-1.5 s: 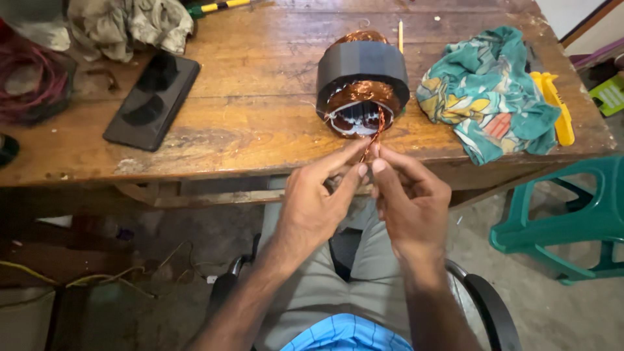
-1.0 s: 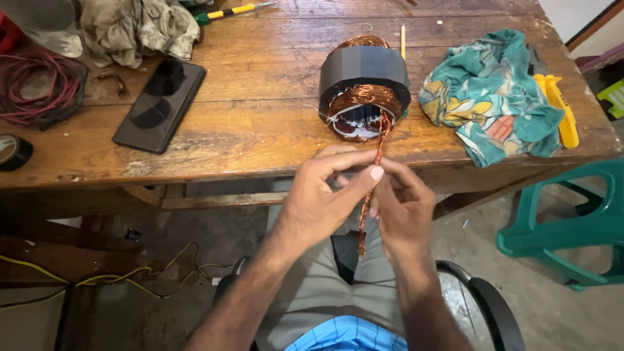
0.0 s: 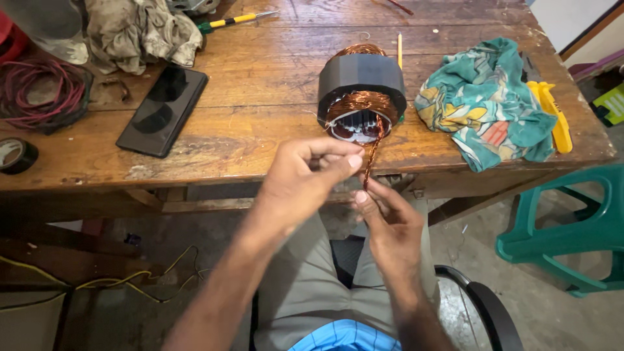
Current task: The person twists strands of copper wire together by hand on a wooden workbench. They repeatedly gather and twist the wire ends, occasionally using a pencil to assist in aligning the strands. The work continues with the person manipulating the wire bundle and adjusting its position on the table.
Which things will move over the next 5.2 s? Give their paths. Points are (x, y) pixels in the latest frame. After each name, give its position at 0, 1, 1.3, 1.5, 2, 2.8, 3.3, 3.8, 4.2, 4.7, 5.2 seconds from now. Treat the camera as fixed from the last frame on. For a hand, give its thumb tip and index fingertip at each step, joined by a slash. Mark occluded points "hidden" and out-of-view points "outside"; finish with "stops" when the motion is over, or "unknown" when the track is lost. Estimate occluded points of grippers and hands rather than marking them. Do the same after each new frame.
twisted copper wire bundle: (367, 177) (374, 159) (367, 172) (378, 176) (369, 186) (370, 170) (371, 171) (370, 193) (370, 173) (360, 180) (371, 185)
left hand: (359, 160)/(364, 147) (380, 178)/(384, 164) (377, 178)/(379, 161) (381, 187)/(376, 166) (382, 165)/(377, 157) (387, 196)/(383, 187) (380, 194)/(380, 182) (374, 178)/(376, 174) (369, 183)/(360, 186) (369, 202)/(369, 194) (362, 197)/(358, 174)
right hand: (358, 198)/(362, 178) (392, 149)/(392, 134) (380, 159)/(380, 148) (373, 163)/(371, 150) (360, 200)/(353, 181) (351, 209)/(352, 205) (383, 173)/(385, 156) (362, 196)/(360, 186) (359, 210)/(361, 186) (381, 195)/(381, 178) (373, 198)/(369, 188)

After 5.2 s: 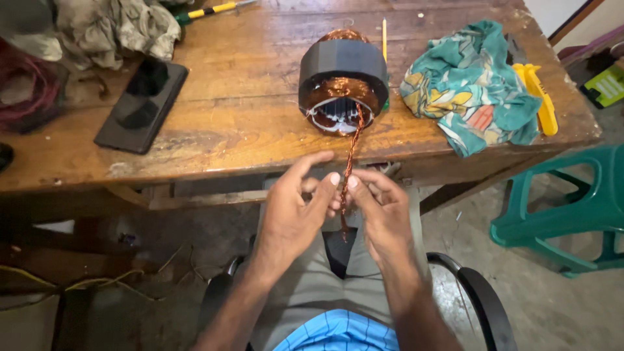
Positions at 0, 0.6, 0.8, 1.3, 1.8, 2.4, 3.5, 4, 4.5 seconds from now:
left hand: (338, 183)/(334, 160) (346, 181)/(345, 186) (340, 185)/(333, 188) (346, 199)/(338, 195) (346, 204)/(340, 190) (358, 193)/(364, 196) (350, 207)/(342, 201) (350, 217)/(343, 214) (343, 210)/(352, 191)
right hand: (352, 185)/(348, 174) (350, 196)/(341, 187) (342, 204)/(340, 188) (348, 204)/(341, 192) (356, 187)/(353, 179) (354, 204)/(341, 191) (351, 213)/(346, 201) (347, 197)/(346, 193) (353, 209)/(351, 200)

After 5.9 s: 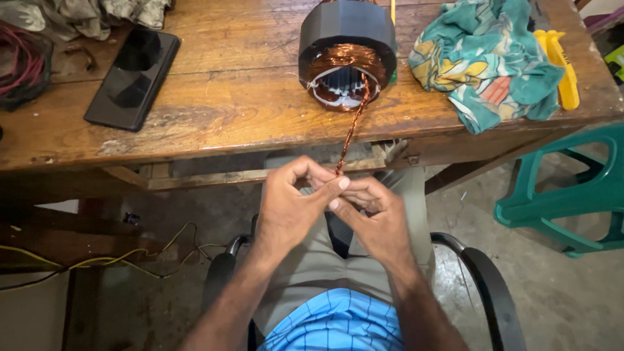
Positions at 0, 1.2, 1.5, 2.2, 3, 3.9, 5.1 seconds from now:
twisted copper wire bundle: (344, 151) (357, 145) (363, 144) (365, 144) (355, 129) (345, 150) (336, 151)
left hand: (345, 183)/(336, 182) (371, 168)/(362, 181) (372, 169)/(375, 181) (370, 168)/(371, 174) (362, 150)/(355, 162) (543, 304)/(557, 283) (346, 106)/(365, 61)
right hand: (335, 204)/(336, 190) (364, 188)/(370, 178) (370, 193)/(359, 188) (366, 192)/(365, 181) (352, 182)/(360, 168) (302, 234)/(300, 210) (365, 235)/(367, 211)

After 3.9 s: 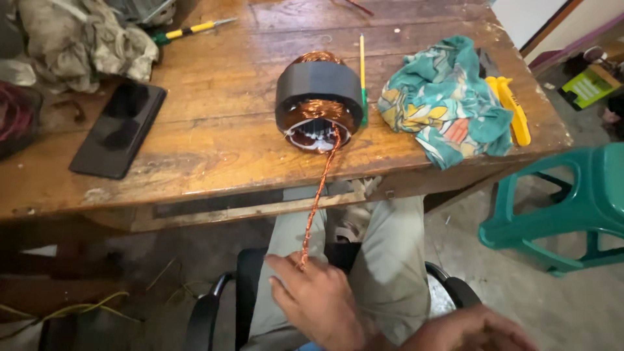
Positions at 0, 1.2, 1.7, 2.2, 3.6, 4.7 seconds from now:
twisted copper wire bundle: (318, 198) (304, 208) (313, 95) (300, 110) (266, 101) (266, 101)
left hand: (502, 349)/(514, 326) (313, 165)/(323, 133) (331, 121)/(318, 112) (332, 127)/(294, 125) (338, 155)/(332, 146) (335, 175)/(328, 167)
right hand: (277, 285)/(275, 261) (335, 287)/(338, 260) (333, 286)/(334, 265) (334, 283)/(334, 261) (413, 247)/(413, 235) (419, 246)/(411, 235)

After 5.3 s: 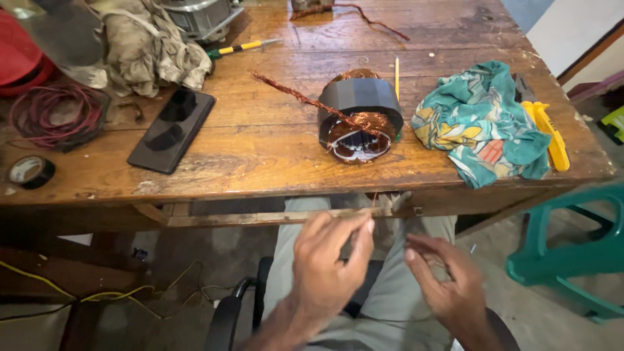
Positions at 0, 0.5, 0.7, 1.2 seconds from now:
twisted copper wire bundle: (314, 103) (314, 103) (314, 103) (381, 167)
short thin copper wire strand: (374, 201) (380, 167) (386, 171) (373, 179)
left hand: (369, 230)/(367, 220) (363, 209)/(351, 178) (335, 144)/(342, 111) (369, 206)/(370, 186)
right hand: (414, 255)/(411, 240) (396, 185)/(378, 171) (397, 188)/(380, 175) (381, 194)/(369, 180)

